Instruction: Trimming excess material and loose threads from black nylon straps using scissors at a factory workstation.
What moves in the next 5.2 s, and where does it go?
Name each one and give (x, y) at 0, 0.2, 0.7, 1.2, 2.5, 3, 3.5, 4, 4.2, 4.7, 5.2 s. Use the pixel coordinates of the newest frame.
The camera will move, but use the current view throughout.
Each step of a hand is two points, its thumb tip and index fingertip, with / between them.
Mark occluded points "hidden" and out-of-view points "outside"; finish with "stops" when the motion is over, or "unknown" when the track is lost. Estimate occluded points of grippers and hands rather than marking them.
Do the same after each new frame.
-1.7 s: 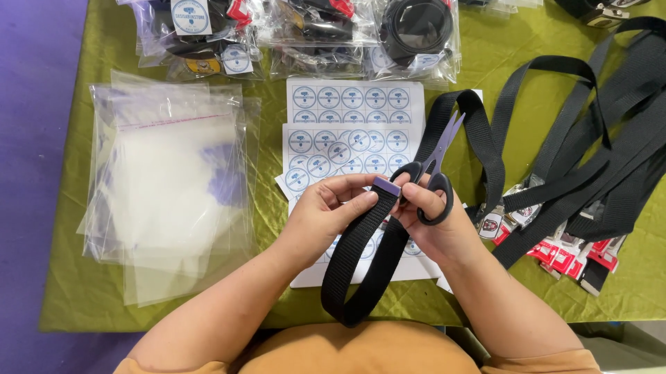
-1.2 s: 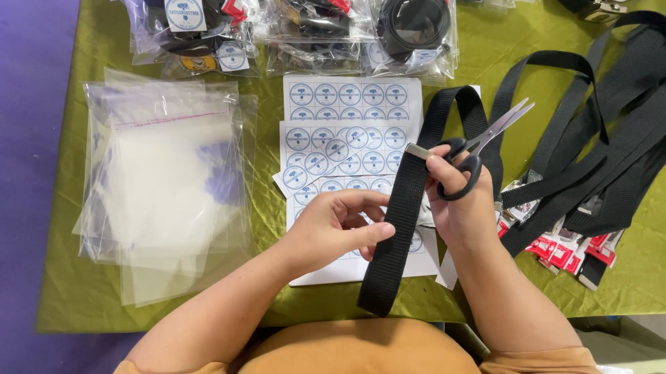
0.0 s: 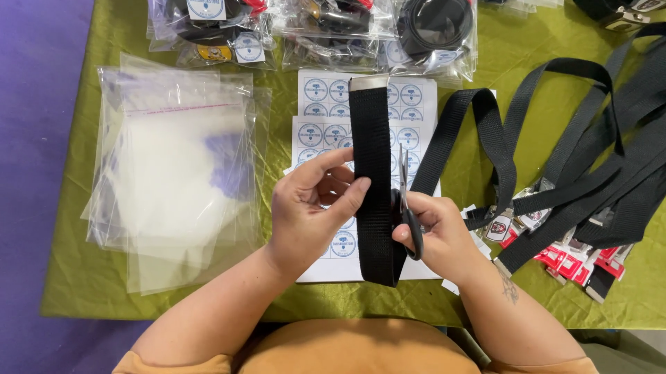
black-handled scissors: (404, 203) (402, 205) (402, 211) (425, 196) (425, 176) (427, 179) (425, 179) (403, 208) (398, 219) (414, 194) (431, 180)
left hand: (363, 183)/(355, 154) (362, 184)/(351, 153) (367, 192)/(361, 161) (364, 184)/(359, 146) (354, 173)/(342, 131) (362, 182)/(353, 136) (365, 185)/(357, 140) (353, 176)/(337, 136) (359, 183)/(347, 143) (361, 186)/(349, 147) (359, 182)/(348, 140)
right hand: (393, 228)/(389, 225) (390, 232)/(386, 222) (385, 222)/(403, 239) (383, 217)/(394, 214) (408, 201)/(441, 165) (416, 180)/(459, 202) (411, 186)/(448, 198) (389, 235)/(387, 214) (389, 245)/(373, 230) (396, 216)/(397, 222) (416, 187)/(453, 163)

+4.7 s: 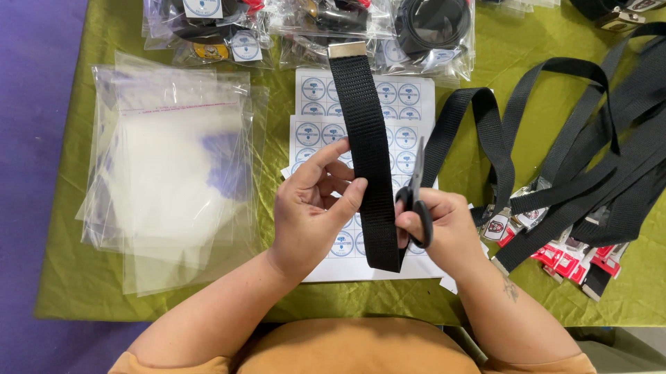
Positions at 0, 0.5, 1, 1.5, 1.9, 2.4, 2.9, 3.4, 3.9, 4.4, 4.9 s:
black-handled scissors: (414, 193) (431, 179) (421, 185) (432, 178) (413, 198) (399, 213) (398, 211) (409, 201) (411, 199) (446, 183) (469, 175)
left hand: (361, 185)/(349, 146) (359, 181)/(348, 139) (366, 186)/(356, 144) (365, 185)/(357, 142) (358, 184)/(345, 144) (361, 188)/(347, 149) (361, 187)/(345, 149) (369, 183)/(320, 113) (357, 184)/(342, 129) (388, 218)/(392, 160) (386, 214)/(386, 150)
right hand: (396, 215)/(397, 221) (416, 186)/(453, 162) (440, 175)/(450, 181) (415, 179)/(463, 199) (396, 225)/(390, 199) (390, 246)/(403, 237) (385, 235)/(407, 241) (378, 225)/(389, 219) (380, 226)/(391, 219) (404, 193)/(410, 198) (429, 173)/(424, 185)

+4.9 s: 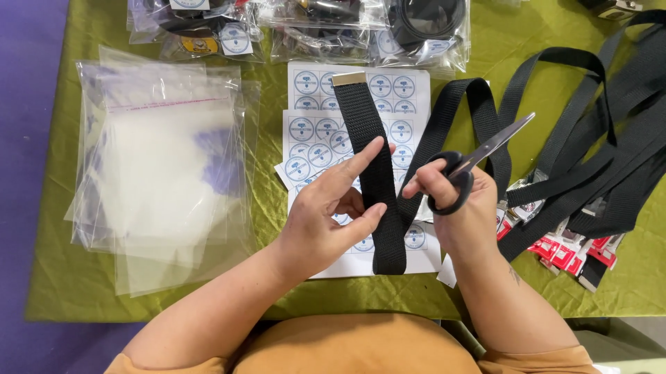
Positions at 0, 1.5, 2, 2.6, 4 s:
black nylon strap with metal tip: (380, 192) (365, 180) (383, 186) (398, 185) (390, 133)
black-handled scissors: (463, 168) (398, 200) (440, 176) (454, 175) (453, 175)
left hand: (379, 210)/(377, 144) (363, 190)/(341, 128) (373, 201)/(332, 119) (344, 168)/(337, 136) (384, 222)/(365, 192)
right hand: (422, 168)/(418, 179) (382, 230)/(393, 225) (399, 198)/(406, 193) (412, 188)/(420, 183) (400, 183)/(414, 175)

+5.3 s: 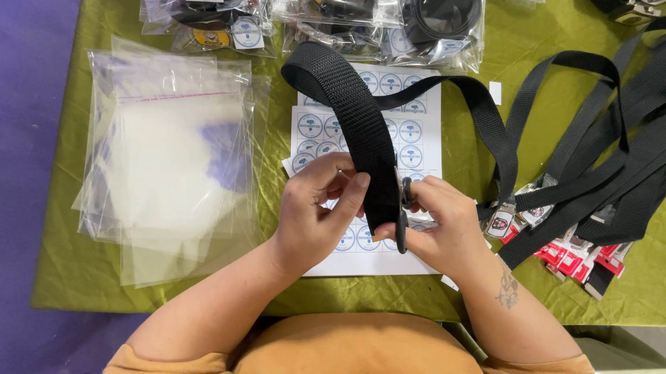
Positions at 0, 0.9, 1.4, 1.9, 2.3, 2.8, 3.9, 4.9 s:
black nylon strap with metal tip: (365, 130) (365, 129) (369, 131) (343, 121) (362, 120) (364, 119) (333, 116) (336, 117)
black-handled scissors: (402, 206) (404, 202) (418, 191) (429, 186) (401, 202) (402, 201) (400, 215) (425, 190)
left hand: (362, 177)/(369, 176) (361, 174)/(368, 172) (367, 181)/(362, 146) (344, 162)/(334, 123) (364, 176)/(357, 145) (366, 177)/(360, 155) (336, 155)/(323, 113) (342, 158)/(327, 122)
right hand: (373, 228)/(400, 206) (386, 218)/(393, 218) (374, 211)/(380, 206) (407, 208)/(400, 185) (376, 227)/(398, 200) (377, 229)/(401, 222) (399, 250)/(375, 227) (400, 208)/(403, 206)

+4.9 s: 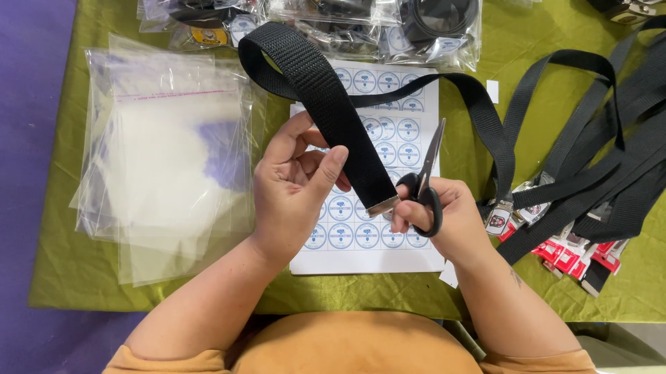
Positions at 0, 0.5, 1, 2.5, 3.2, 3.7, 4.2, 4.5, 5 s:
black nylon strap with metal tip: (333, 114) (321, 113) (329, 111) (341, 129) (340, 117) (339, 117) (331, 117) (334, 117) (337, 116)
black-handled scissors: (423, 187) (434, 180) (409, 181) (425, 174) (416, 168) (407, 191) (389, 188) stops
left hand: (339, 155)/(324, 119) (352, 161)/(339, 120) (359, 169)/(353, 143) (374, 183)/(401, 161) (353, 164)/(331, 109) (352, 162)/(336, 113) (347, 163)/(328, 117) (352, 168)/(336, 122) (354, 167)/(340, 124)
right hand: (397, 205)/(400, 203) (406, 196)/(428, 180) (405, 197)/(439, 181) (392, 192)/(390, 173) (386, 178)/(386, 164) (378, 214)/(401, 181) (373, 211)/(403, 209) (389, 211)/(408, 208) (390, 210)/(407, 206)

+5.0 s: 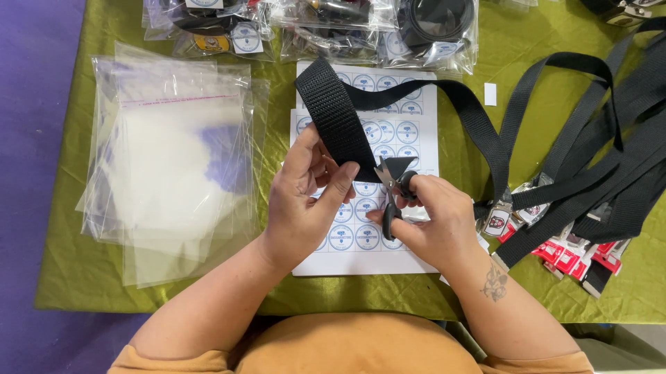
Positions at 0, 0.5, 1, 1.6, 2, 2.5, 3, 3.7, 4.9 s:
black nylon strap with metal tip: (336, 119) (336, 119) (333, 121) (342, 123) (344, 124) (350, 124) (345, 125) (353, 124) (336, 120)
black-handled scissors: (391, 189) (395, 190) (431, 180) (424, 178) (393, 193) (393, 193) (404, 191) (396, 192) (393, 195)
left hand: (353, 169)/(340, 127) (353, 169)/(338, 125) (358, 169)/(346, 132) (345, 164)/(338, 134) (344, 164)/(343, 136) (351, 168)/(348, 139) (348, 165)/(345, 132) (352, 170)/(351, 139) (335, 151)/(337, 121)
right hand: (390, 212)/(407, 207) (406, 212)/(414, 216) (396, 191)/(405, 174) (395, 188)/(405, 174) (370, 218)/(399, 204) (372, 217)/(396, 208) (381, 207)/(398, 205) (375, 211)/(403, 206) (378, 224)/(404, 202)

